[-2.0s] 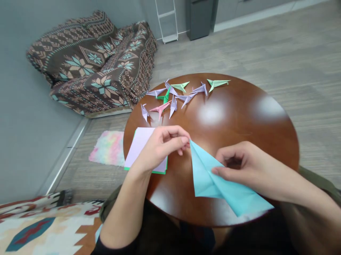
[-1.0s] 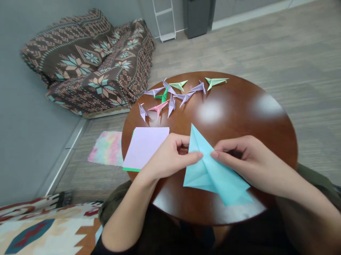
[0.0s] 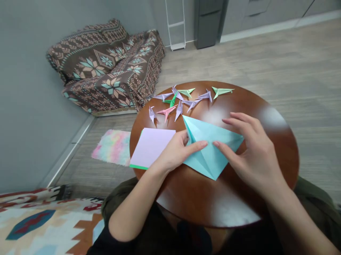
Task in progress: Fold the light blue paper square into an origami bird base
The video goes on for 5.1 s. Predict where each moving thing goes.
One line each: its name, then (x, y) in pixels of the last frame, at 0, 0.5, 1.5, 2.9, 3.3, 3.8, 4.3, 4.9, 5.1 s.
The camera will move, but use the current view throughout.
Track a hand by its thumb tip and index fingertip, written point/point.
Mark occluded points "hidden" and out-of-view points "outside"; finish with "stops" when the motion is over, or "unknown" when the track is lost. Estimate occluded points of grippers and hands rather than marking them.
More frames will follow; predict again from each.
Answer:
light blue origami paper: (210, 145) (209, 147) (207, 158) (199, 174) (202, 168) (196, 147) (204, 145) (196, 149) (195, 148)
left hand: (213, 144)/(210, 138) (204, 142)/(201, 141) (187, 160)/(185, 155) (182, 162)/(187, 160) (191, 169)/(192, 158) (189, 144)/(186, 135) (185, 147)/(185, 138) (192, 149)/(184, 141) (191, 149)/(184, 141)
right hand: (216, 141)/(220, 125) (224, 135)/(230, 141) (236, 145)/(229, 152) (211, 162)/(207, 154) (214, 154)/(210, 146) (219, 144)/(219, 135) (226, 138)/(225, 135) (213, 151)/(214, 140) (213, 149)/(215, 140)

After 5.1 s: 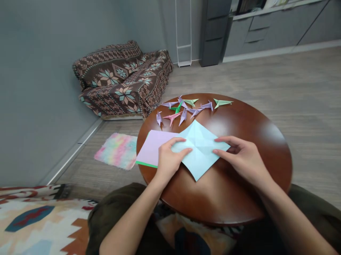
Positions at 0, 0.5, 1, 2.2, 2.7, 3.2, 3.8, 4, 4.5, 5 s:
light blue origami paper: (196, 148) (202, 149) (203, 145) (206, 151) (209, 164) (211, 160) (209, 169) (210, 170) (203, 163) (199, 170)
left hand: (192, 148)/(187, 142) (193, 153)/(197, 143) (195, 156)/(182, 130) (201, 157)/(200, 152) (203, 155)/(202, 157) (199, 153)/(206, 153) (208, 161)/(202, 150) (211, 165)/(207, 157) (208, 160)/(202, 155) (205, 155)/(204, 158)
right hand: (213, 149)/(214, 142) (212, 150)/(211, 152) (212, 150)/(210, 145) (211, 150)/(210, 153) (205, 156)/(207, 157) (207, 156)/(210, 152) (206, 157)/(206, 156) (205, 157)/(206, 155) (209, 157)/(212, 157) (203, 160)/(202, 157)

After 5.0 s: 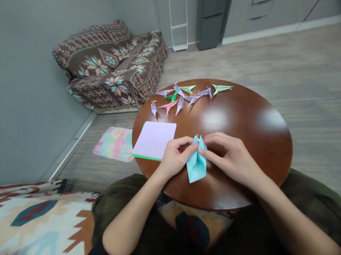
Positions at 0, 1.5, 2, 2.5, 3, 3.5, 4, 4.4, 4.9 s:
light blue origami paper: (197, 161) (194, 153) (197, 159) (194, 160) (192, 156) (201, 139) (201, 144) (206, 138) (201, 137)
left hand: (203, 145)/(202, 149) (202, 150)/(195, 130) (200, 146)/(206, 137) (202, 143)/(206, 144) (196, 140)/(197, 139) (202, 145)/(193, 129) (198, 144)/(190, 142) (199, 146)/(198, 137) (199, 142)/(193, 133)
right hand: (201, 150)/(200, 147) (198, 152)/(196, 151) (198, 148)/(199, 154) (199, 149)/(203, 153) (193, 156)/(196, 146) (204, 145)/(206, 139) (208, 143)/(202, 144) (206, 142)/(207, 143) (200, 147)/(202, 135)

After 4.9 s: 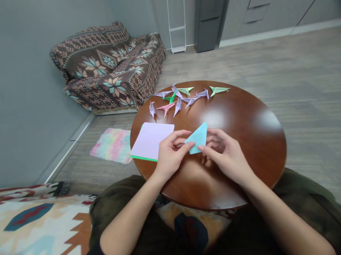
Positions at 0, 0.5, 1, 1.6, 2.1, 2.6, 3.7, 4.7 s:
light blue origami paper: (198, 138) (198, 150) (205, 149) (204, 147) (203, 149) (203, 149) (207, 147) (209, 142)
left hand: (197, 143)/(191, 134) (198, 144)/(192, 151) (198, 143)/(191, 144) (198, 144)/(198, 143) (199, 145)/(194, 142) (194, 141)/(192, 144) (199, 146)/(196, 147) (210, 155)/(201, 160)
right hand: (197, 148)/(200, 136) (201, 147)/(204, 153) (202, 145)/(205, 148) (205, 141)/(205, 145) (198, 148)/(199, 153) (199, 148)/(201, 152) (208, 139)/(206, 147) (201, 148)/(203, 146)

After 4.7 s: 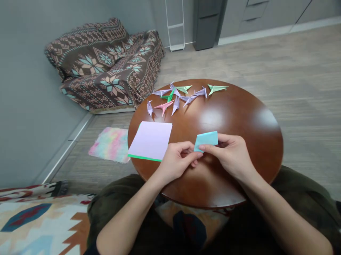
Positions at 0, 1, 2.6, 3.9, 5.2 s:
light blue origami paper: (206, 141) (193, 145) (191, 135) (195, 125) (199, 129)
left hand: (207, 154)/(198, 159) (192, 140)/(188, 144) (191, 139)/(189, 132) (193, 121)/(190, 116) (202, 126)/(196, 126)
right hand: (198, 147)/(200, 145) (194, 152)/(197, 157) unknown

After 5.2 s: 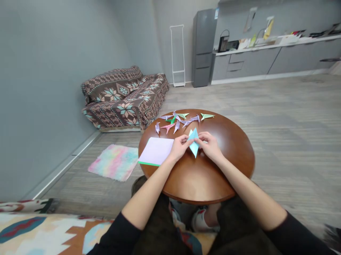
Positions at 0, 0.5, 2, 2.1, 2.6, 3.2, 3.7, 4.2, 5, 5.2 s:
light blue origami paper: (194, 142) (191, 143) (190, 137) (190, 138) (191, 142) (188, 138) (190, 140) stops
right hand: (194, 139)/(193, 135) (191, 141)/(190, 137) (195, 137)/(193, 134) (197, 135)/(196, 132) (199, 139)/(199, 131) (196, 140)/(195, 141) (193, 142)/(192, 137) (192, 143)/(192, 139) (189, 145)/(188, 145) (190, 141)/(191, 136)

